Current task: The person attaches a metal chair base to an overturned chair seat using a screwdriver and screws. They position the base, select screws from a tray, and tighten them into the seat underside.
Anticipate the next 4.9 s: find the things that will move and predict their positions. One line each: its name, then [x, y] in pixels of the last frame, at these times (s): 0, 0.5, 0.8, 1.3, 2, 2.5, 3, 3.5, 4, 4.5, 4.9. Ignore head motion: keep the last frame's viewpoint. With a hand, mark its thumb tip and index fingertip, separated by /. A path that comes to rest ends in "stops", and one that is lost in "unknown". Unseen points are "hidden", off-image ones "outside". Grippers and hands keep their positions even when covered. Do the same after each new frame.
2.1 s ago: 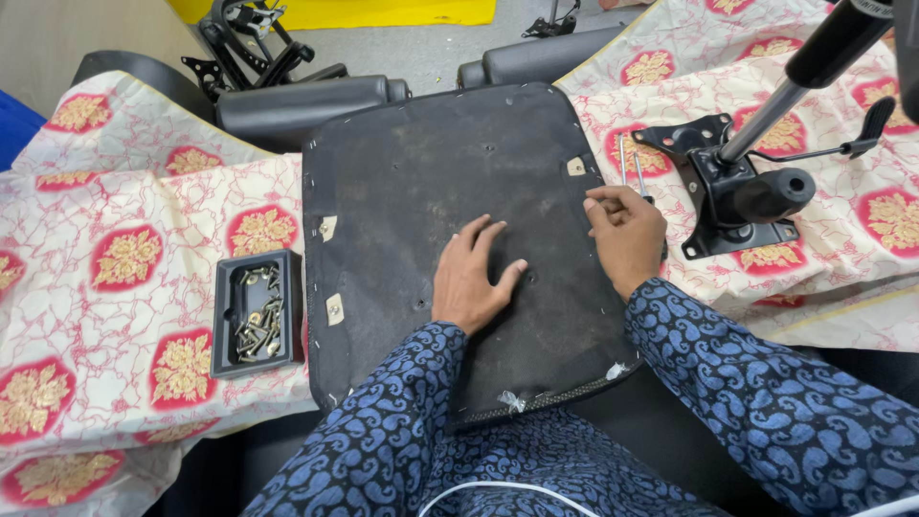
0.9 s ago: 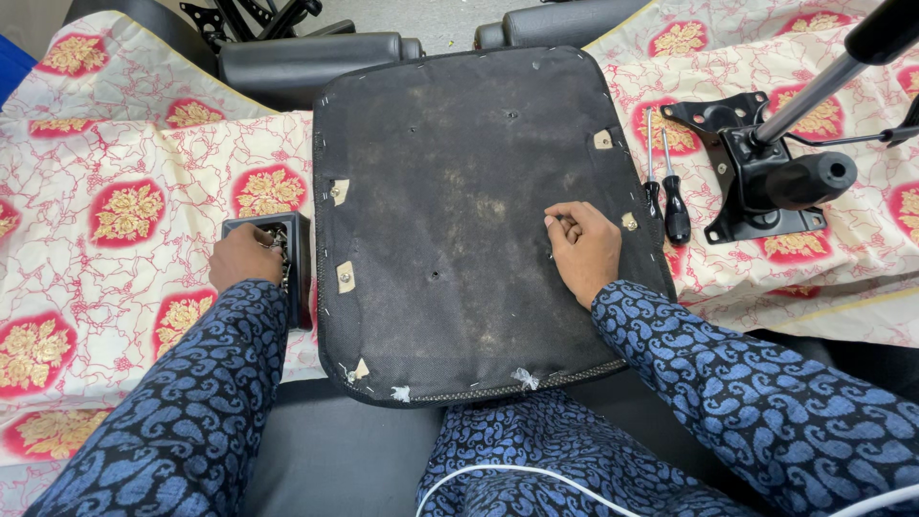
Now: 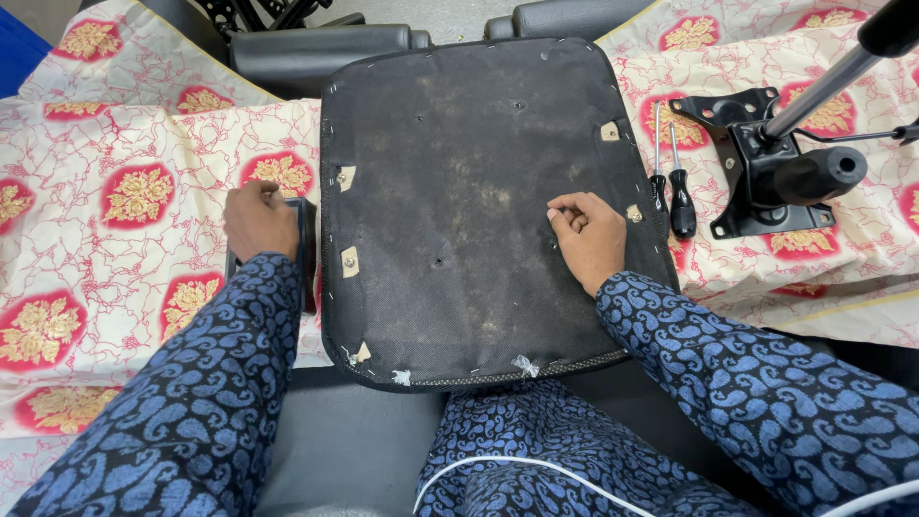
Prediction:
large black-handled screwdriver: [679, 181] [679, 181] [679, 181] [679, 181] [679, 181] [679, 181] [692, 162] [741, 97] [721, 63] [700, 8] [691, 10]
small metal screw: [276, 194] [527, 201] [552, 201] [632, 136] [609, 122] [616, 115] [616, 115] [616, 115] [616, 115] [611, 101] [609, 103]
left hand: [277, 196]/[274, 190] [521, 205]/[524, 174] [546, 206]/[551, 172] [510, 201]/[482, 157] [511, 200]/[484, 160] [512, 198]/[485, 158] [512, 192]/[484, 156] [564, 138]/[555, 121] [607, 120]/[600, 97] [610, 113]/[611, 103] [610, 113]/[608, 106]
right hand: [551, 212]/[551, 206] [539, 198]/[532, 195] [560, 202]/[556, 196] [627, 144]/[631, 131] [605, 123]/[609, 114] [679, 159]/[695, 146] [692, 195]/[708, 184] [769, 66]/[803, 47] [689, 63]/outside [688, 16]/outside [680, 15]/outside

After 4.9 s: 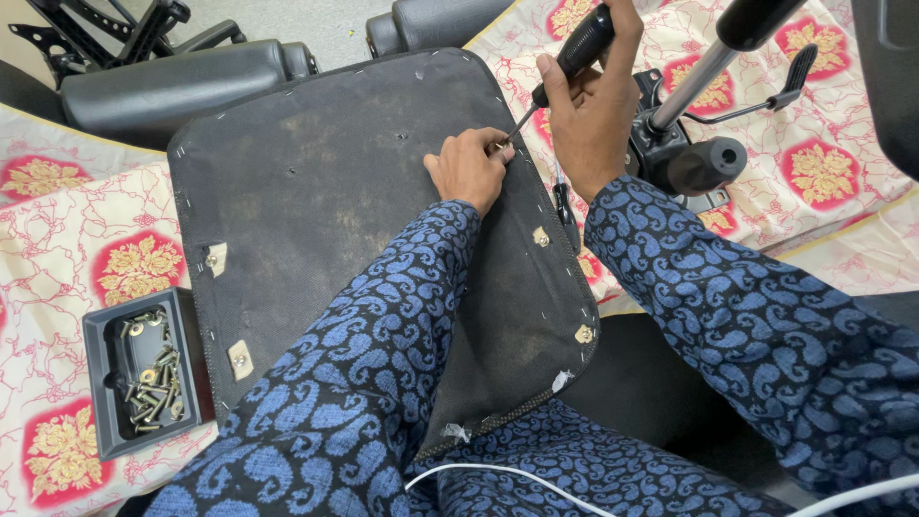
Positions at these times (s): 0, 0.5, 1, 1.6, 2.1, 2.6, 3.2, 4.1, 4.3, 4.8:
large black-handled screwdriver: [554, 82] [546, 81] [547, 84] [527, 85] [528, 71] [536, 69] [534, 79] [535, 90] stops
left hand: [508, 150]/[506, 142] [507, 151]/[505, 142] [509, 155]/[505, 147] [503, 155]/[500, 144] [506, 169]/[500, 143] [509, 182]/[501, 143] [509, 185]/[498, 145] [451, 237]/[408, 187] [444, 242]/[403, 192] [444, 240]/[405, 192]
right hand: [550, 60]/[610, 7] [535, 66]/[584, 4] [537, 59]/outside [526, 46]/outside [532, 29]/outside [544, 26]/outside [540, 45]/outside [544, 45]/[546, 0] [543, 54]/[546, 12] [549, 52]/[557, 1]

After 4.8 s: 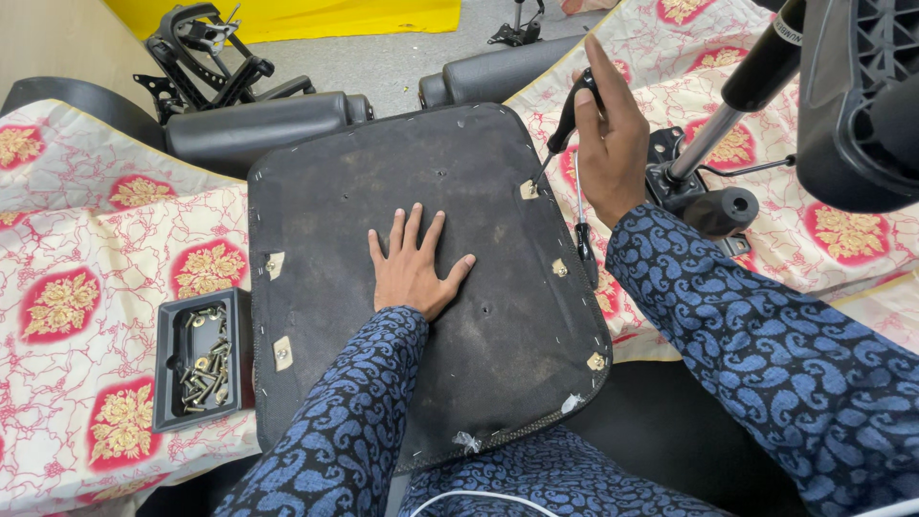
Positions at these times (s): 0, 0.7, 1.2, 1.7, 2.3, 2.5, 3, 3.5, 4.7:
right hand: [577, 94]/[587, 49] [557, 92]/[567, 58] [552, 95]/[555, 62] [570, 91]/[574, 46] [560, 88]/[562, 47] [548, 91]/[553, 66] [549, 98]/[555, 67] [567, 95]/[568, 57] [544, 90]/[542, 57]

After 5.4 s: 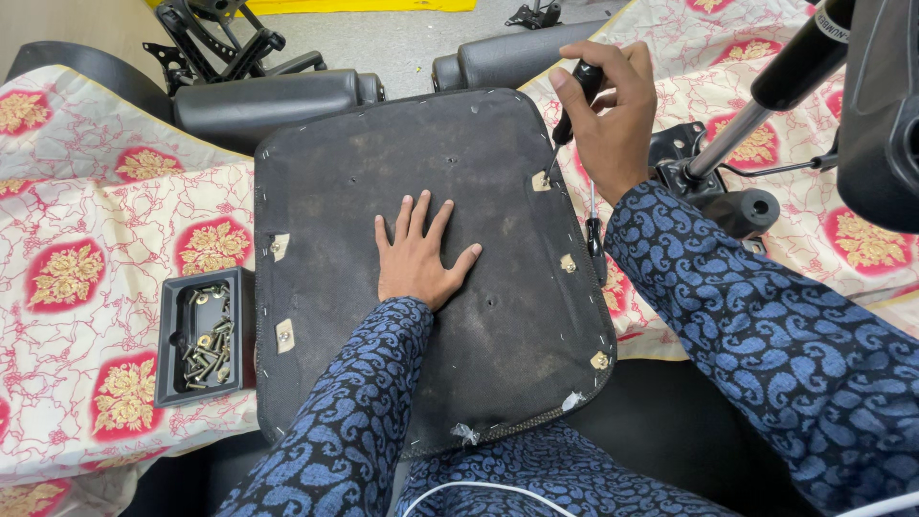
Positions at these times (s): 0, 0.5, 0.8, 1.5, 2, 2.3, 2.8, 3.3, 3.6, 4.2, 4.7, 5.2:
left hand: [478, 250]/[447, 203] [478, 249]/[448, 203] [478, 249]/[448, 202] [478, 248]/[447, 200] [479, 247]/[448, 201] [480, 247]/[448, 201] [480, 247]/[448, 201] [482, 249]/[452, 203] [480, 253]/[447, 206] [459, 268]/[422, 220] stops
right hand: [560, 74]/[565, 52] [572, 71]/[576, 41] [587, 65]/[585, 33] [598, 73]/[602, 25] [593, 62]/[593, 29] [574, 70]/[581, 45] [587, 65]/[591, 30] [606, 69]/[604, 32] [597, 60]/[594, 35] [582, 71]/[586, 52] [581, 73]/[587, 53] [582, 71]/[587, 41]

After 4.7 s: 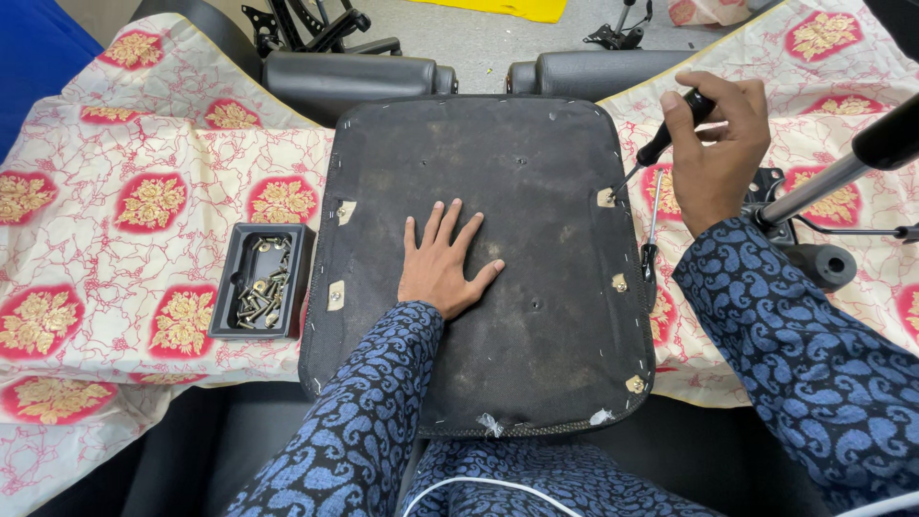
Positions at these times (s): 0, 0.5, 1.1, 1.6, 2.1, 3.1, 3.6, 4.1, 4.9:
left hand: [503, 265]/[477, 214] [503, 262]/[478, 214] [597, 284]/[590, 250] [596, 279]/[590, 243] [526, 278]/[506, 214] [523, 276]/[502, 220] unknown
right hand: [670, 100]/[682, 82] [672, 97]/[685, 70] [688, 99]/[697, 59] [692, 94]/[695, 57] [652, 96]/[665, 82] [701, 90]/[701, 56] [679, 84]/[679, 73] [665, 92]/[672, 68] [669, 86]/[676, 64]

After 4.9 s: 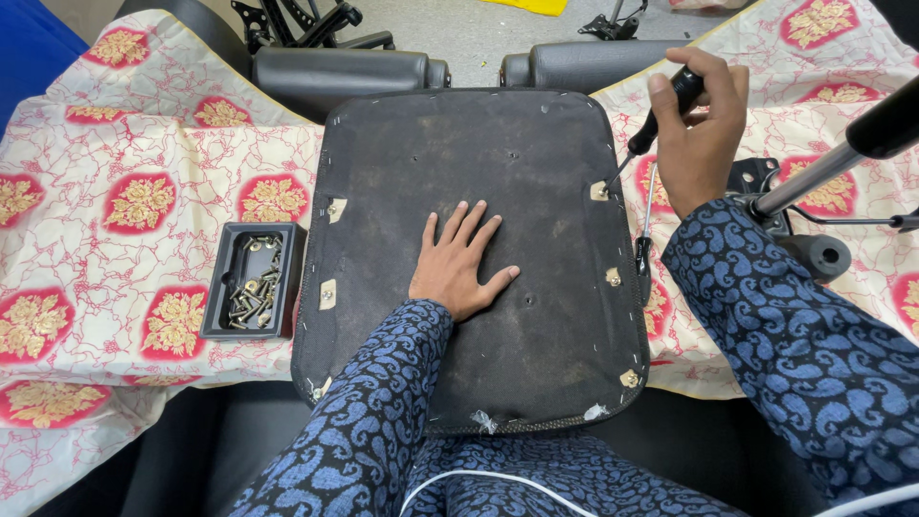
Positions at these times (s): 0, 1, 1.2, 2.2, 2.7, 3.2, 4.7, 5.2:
right hand: [662, 78]/[669, 55] [665, 84]/[673, 43] [654, 85]/[663, 64] [669, 85]/[677, 38] [689, 79]/[691, 40] [675, 78]/[678, 63] [693, 72]/[688, 39] [683, 70]/[680, 47]

